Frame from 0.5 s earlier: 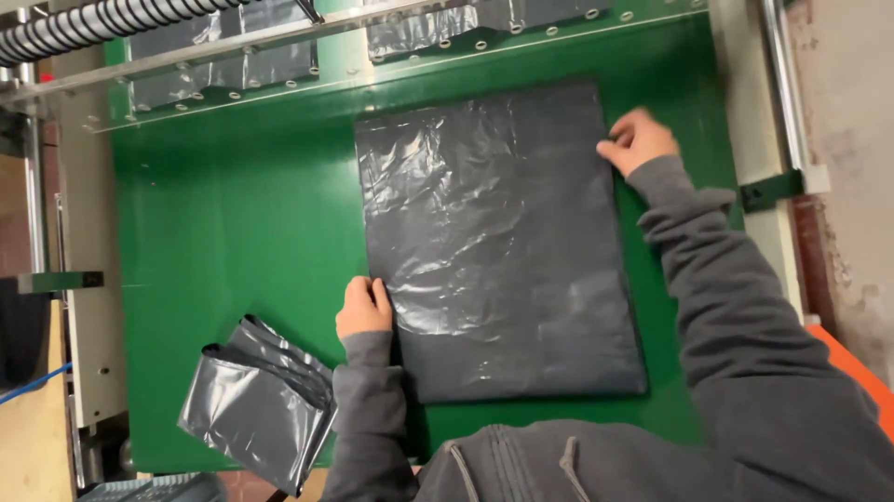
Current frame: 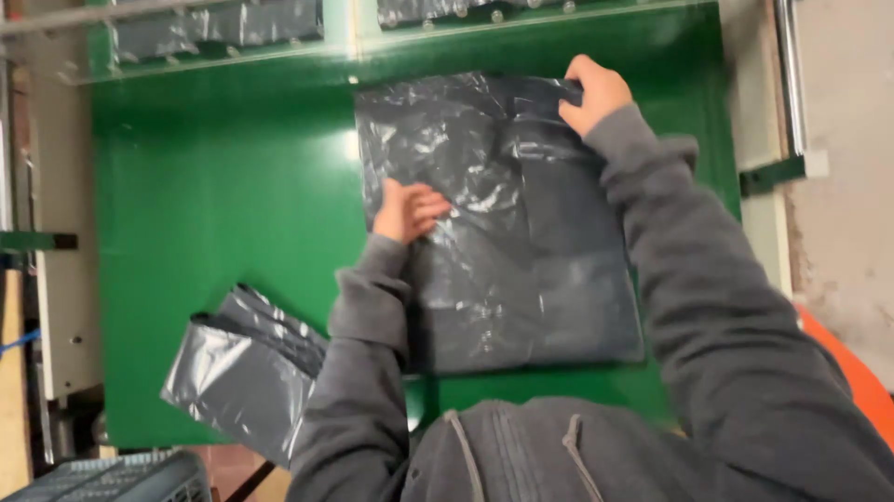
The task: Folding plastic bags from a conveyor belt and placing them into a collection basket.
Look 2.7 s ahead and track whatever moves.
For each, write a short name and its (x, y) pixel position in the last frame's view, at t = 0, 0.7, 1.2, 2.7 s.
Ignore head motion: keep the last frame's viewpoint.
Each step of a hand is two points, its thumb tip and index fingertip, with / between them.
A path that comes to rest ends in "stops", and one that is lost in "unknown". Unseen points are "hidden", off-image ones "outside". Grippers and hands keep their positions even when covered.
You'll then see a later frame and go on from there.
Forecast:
dark gray plastic bag: (500, 227) (519, 275) (567, 292) (411, 312)
left hand: (384, 179)/(430, 187) (465, 371)/(454, 342) (497, 240)/(518, 283) (270, 323)/(264, 308)
right hand: (570, 107)/(572, 92) (576, 340)/(566, 304) (604, 367)/(596, 363) (480, 318)/(504, 328)

